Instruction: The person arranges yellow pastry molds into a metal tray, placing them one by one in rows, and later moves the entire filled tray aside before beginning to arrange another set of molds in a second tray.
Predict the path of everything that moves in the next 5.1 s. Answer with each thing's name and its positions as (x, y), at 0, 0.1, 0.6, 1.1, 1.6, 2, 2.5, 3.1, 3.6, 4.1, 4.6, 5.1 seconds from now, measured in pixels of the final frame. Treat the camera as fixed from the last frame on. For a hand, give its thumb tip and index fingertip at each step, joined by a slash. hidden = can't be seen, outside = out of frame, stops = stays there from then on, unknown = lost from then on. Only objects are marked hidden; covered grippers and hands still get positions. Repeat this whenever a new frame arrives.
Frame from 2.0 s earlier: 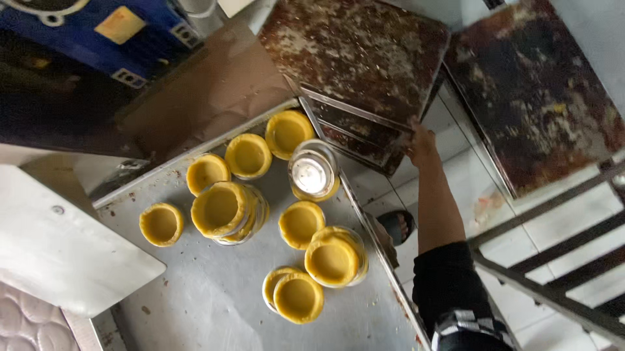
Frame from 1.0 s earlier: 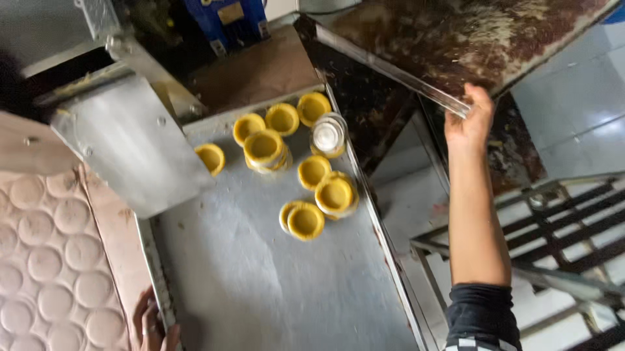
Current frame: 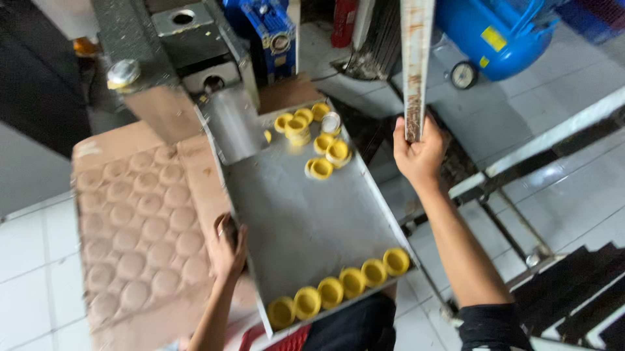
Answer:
stained metal baking tray: (417, 54) (337, 76) (8, 332) (96, 301) (163, 246) (159, 252) stops
yellow pastry mold: (307, 302) (307, 302) (307, 302) (307, 302) (268, 284) (175, 304) (175, 304) (159, 268) (166, 168) (171, 159) stops
yellow pastry mold: (330, 292) (330, 292) (330, 292) (330, 292) (334, 290) (337, 289) (211, 269) (194, 254) (195, 157) (194, 148) stops
yellow pastry mold: (352, 283) (352, 283) (352, 283) (352, 283) (352, 283) (352, 283) (352, 283) (337, 293) (261, 280) (190, 267) stops
yellow pastry mold: (373, 272) (373, 272) (373, 272) (373, 272) (373, 272) (373, 272) (373, 272) (373, 272) (373, 272) (370, 275) (142, 318) (142, 318)
yellow pastry mold: (395, 261) (395, 261) (395, 261) (395, 261) (395, 261) (395, 261) (395, 261) (395, 261) (395, 261) (386, 262) (376, 263) (288, 286)
left hand: (246, 230)/(230, 217) (244, 237)/(220, 221) outside outside outside/(101, 348) (209, 345)/(199, 323) (215, 317)/(194, 297) (202, 270)/(192, 250) (208, 160)/(190, 150) (213, 211)/(198, 195) (183, 324)/(161, 304) (255, 349)/outside
right hand: (401, 122)/(406, 134) (381, 144)/(385, 160) (219, 315)/(214, 314) (291, 260)/(290, 262) (281, 282)/(283, 267) (342, 296)/(339, 280) (274, 297)/(265, 278) (340, 283)/(332, 265) (313, 283)/(309, 259) (400, 276)/(397, 268) (399, 252)/(387, 241) (318, 285)/(311, 273)

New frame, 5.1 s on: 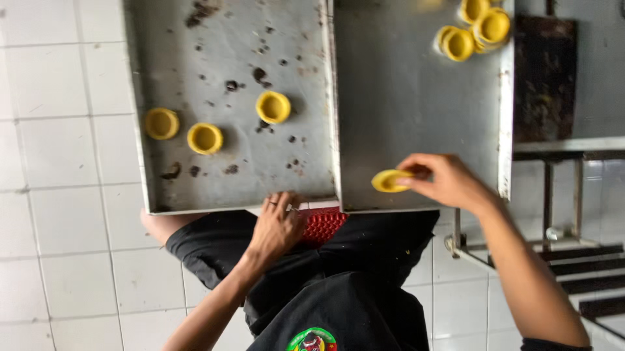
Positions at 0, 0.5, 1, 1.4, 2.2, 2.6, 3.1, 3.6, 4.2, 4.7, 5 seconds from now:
yellow pastry mold: (161, 124) (161, 124) (161, 124) (161, 124) (161, 124) (161, 124) (161, 124) (161, 124) (161, 124) (244, 125) (245, 155)
yellow pastry mold: (273, 107) (273, 107) (273, 107) (273, 107) (273, 107) (273, 107) (273, 107) (273, 107) (273, 107) (280, 123) (279, 152)
yellow pastry mold: (205, 138) (205, 138) (193, 110) outside outside outside outside outside stops
yellow pastry mold: (392, 180) (214, 128) (227, 109) outside outside outside outside stops
left hand: (306, 218)/(297, 219) (224, 185)/(202, 165) (239, 138)/(222, 109) outside outside outside outside outside (222, 164)/(194, 136) (289, 165)/(277, 136) (289, 194)/(278, 168)
right hand: (402, 188)/(397, 173) (335, 170)/(346, 146) (329, 167)/(340, 143) (327, 167)/(338, 141) (325, 167)/(336, 141) (324, 167)/(336, 143) (328, 168)/(338, 145) (329, 164)/(338, 141) stops

